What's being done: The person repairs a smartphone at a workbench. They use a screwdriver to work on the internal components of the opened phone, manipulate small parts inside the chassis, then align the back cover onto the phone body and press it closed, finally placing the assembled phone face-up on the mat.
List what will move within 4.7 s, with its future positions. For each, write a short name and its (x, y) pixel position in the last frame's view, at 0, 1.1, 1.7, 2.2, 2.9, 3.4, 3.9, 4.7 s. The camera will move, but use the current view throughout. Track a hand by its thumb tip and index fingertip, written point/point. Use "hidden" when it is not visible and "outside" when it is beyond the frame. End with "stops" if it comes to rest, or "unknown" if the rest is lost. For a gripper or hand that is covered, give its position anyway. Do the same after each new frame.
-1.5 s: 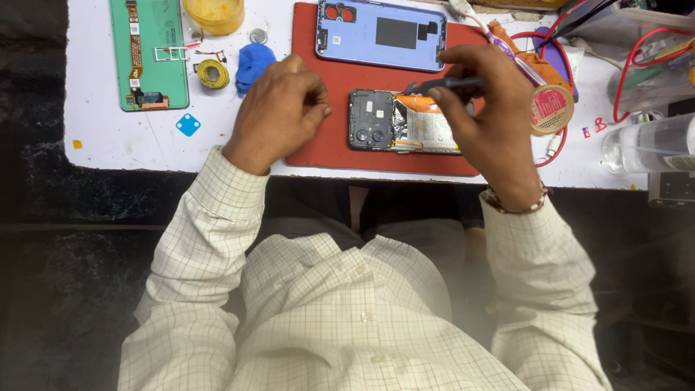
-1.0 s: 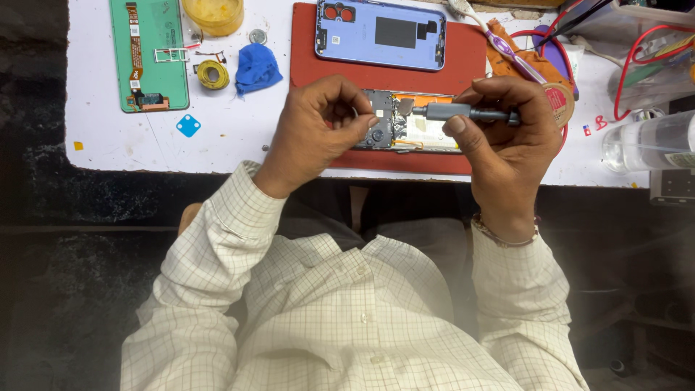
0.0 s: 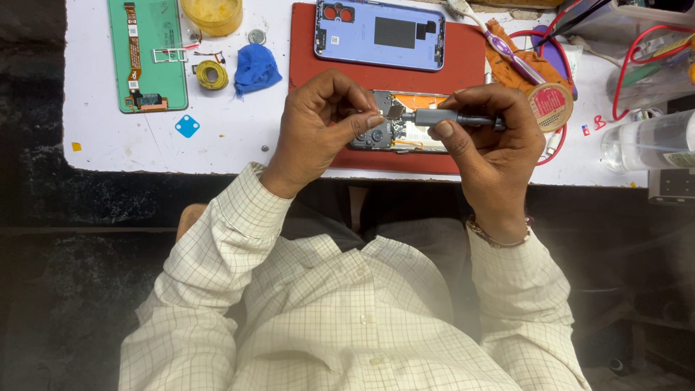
grey precision screwdriver: (447, 117) (419, 105) (418, 90) (409, 103) (442, 105) (448, 113) (431, 115) (429, 115)
left hand: (378, 117)/(366, 107) (371, 114)/(360, 88) (361, 61)/outside (323, 46)/outside (316, 110)/(299, 109) (361, 115)/(352, 109) (358, 111)/(344, 98) (354, 105)/(341, 92)
right hand: (440, 124)/(463, 104) (421, 129)/(407, 83) (383, 101)/(402, 42) (402, 119)/(388, 66) (418, 111)/(427, 78) (442, 116)/(468, 98) (427, 121)/(450, 101) (423, 122)/(445, 107)

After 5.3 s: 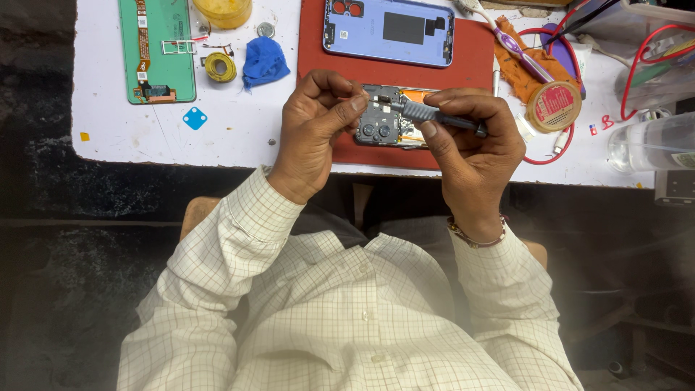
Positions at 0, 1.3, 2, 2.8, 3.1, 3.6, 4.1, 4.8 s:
grey precision screwdriver: (433, 114) (404, 120) (408, 112) (445, 94) (438, 98) (441, 99) (413, 126) (403, 121)
left hand: (359, 100)/(347, 89) (322, 70)/(316, 68) (346, 87)/(351, 74) (367, 103)/(377, 103) (363, 98)/(374, 100) (366, 102)/(378, 101) (342, 78)/(362, 86) (342, 78)/(362, 85)
right hand: (426, 122)/(448, 107) (389, 135)/(392, 104) (392, 128)/(398, 93) (429, 104)/(454, 77) (423, 113)/(444, 90) (428, 110)/(453, 86) (401, 143)/(406, 109) (391, 136)/(395, 102)

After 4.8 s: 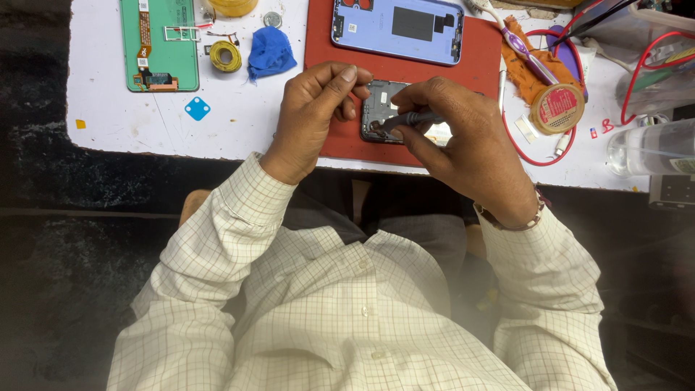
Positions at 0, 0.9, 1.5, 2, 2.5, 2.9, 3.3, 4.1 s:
grey precision screwdriver: (409, 118) (385, 112) (384, 114) (390, 117) (404, 121) (430, 107) (446, 97) (434, 103)
left hand: (348, 73)/(367, 81) (339, 119)/(359, 58) (382, 128)/(346, 29) (322, 84)/(315, 77) (327, 89)/(309, 90) (325, 69)/(315, 74) (351, 80)/(335, 72) (376, 114)/(365, 92)
right hand: (396, 133)/(402, 99) (355, 133)/(364, 64) (352, 135)/(361, 74) (370, 126)/(373, 96) (391, 134)/(391, 106) (418, 116)/(431, 91) (435, 101)/(456, 77) (423, 109)/(446, 80)

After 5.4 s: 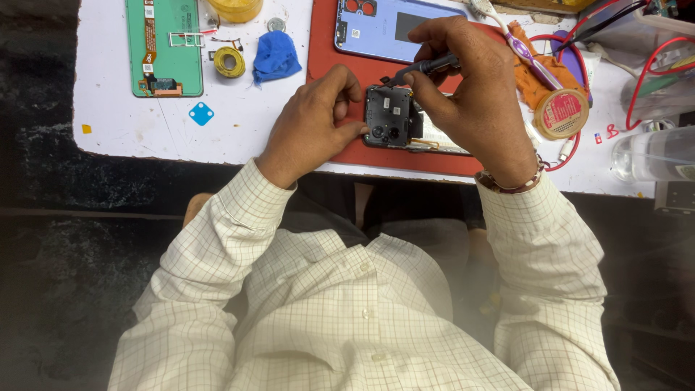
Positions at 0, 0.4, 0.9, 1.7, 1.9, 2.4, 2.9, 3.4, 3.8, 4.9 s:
grey precision screwdriver: (425, 67) (422, 63) (414, 61) (392, 52) (395, 49) (400, 63) (465, 91) (455, 103) (441, 104) (439, 105)
left hand: (366, 130)/(350, 102) (366, 132)/(350, 102) (367, 131)/(352, 101) (366, 67)/outside (345, 44)/outside (338, 103)/(323, 92) (336, 89)/(320, 92) (363, 97)/(350, 92) (368, 91)/(357, 80) (367, 89)/(350, 77)
right hand: (406, 76)/(417, 43) (404, 74)/(410, 41) (392, 70)/(394, 32) (355, 63)/outside (371, 58)/outside (389, 76)/(379, 28) (450, 95)/(476, 66) (444, 108)/(472, 87) (433, 111)/(460, 87) (433, 104)/(453, 88)

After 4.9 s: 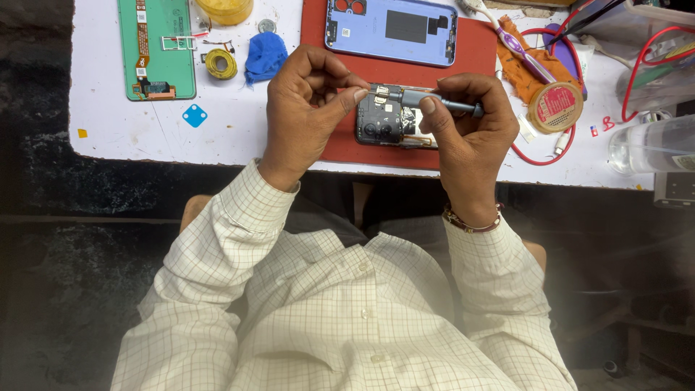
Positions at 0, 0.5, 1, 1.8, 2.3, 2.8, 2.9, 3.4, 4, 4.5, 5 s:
grey precision screwdriver: (432, 101) (439, 98) (415, 85) (415, 70) (434, 74) (437, 73) (436, 73) (438, 74) (408, 78) (403, 75) (392, 72)
left hand: (360, 88)/(343, 76) (369, 94)/(356, 75) (333, 60)/(327, 52) (350, 73)/(351, 76) (357, 84)/(362, 83) (358, 85)/(359, 84) (358, 85)/(360, 84) (366, 93)/(369, 88) (334, 56)/(345, 59) (337, 58)/(345, 61) (374, 106)/(353, 29)
right hand: (426, 101)/(446, 84) (430, 98)/(455, 77) (402, 94)/(411, 68) (400, 83)/(411, 56) (418, 84)/(444, 46) (423, 81)/(449, 43) (425, 83)/(450, 47) (424, 80)/(450, 36) (395, 90)/(395, 51) (390, 88)/(388, 49) (364, 80)/(374, 43)

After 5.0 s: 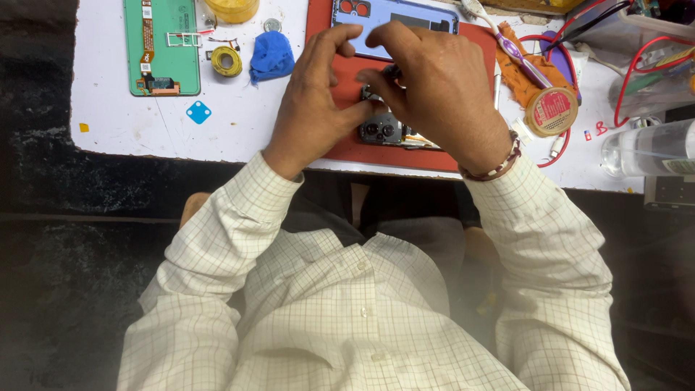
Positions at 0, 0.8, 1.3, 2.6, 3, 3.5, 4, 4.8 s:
grey precision screwdriver: (394, 74) (391, 77) (403, 79) (447, 90) (441, 92) (429, 99) (407, 99) (381, 98)
left hand: (376, 107)/(357, 31) (316, 53)/(300, 27) (336, 98)/(321, 101) (364, 88)/(351, 82) (363, 87)/(347, 80) (343, 63)/(337, 60) (334, 58)/(329, 56) (377, 120)/(360, 42)
right hand: (366, 80)/(377, 45) (386, 89)/(372, 44) (388, 92)/(390, 45) (435, 96)/(465, 72) (428, 102)/(459, 78) (411, 110)/(427, 69) (392, 113)/(394, 77) (347, 119)/(359, 52)

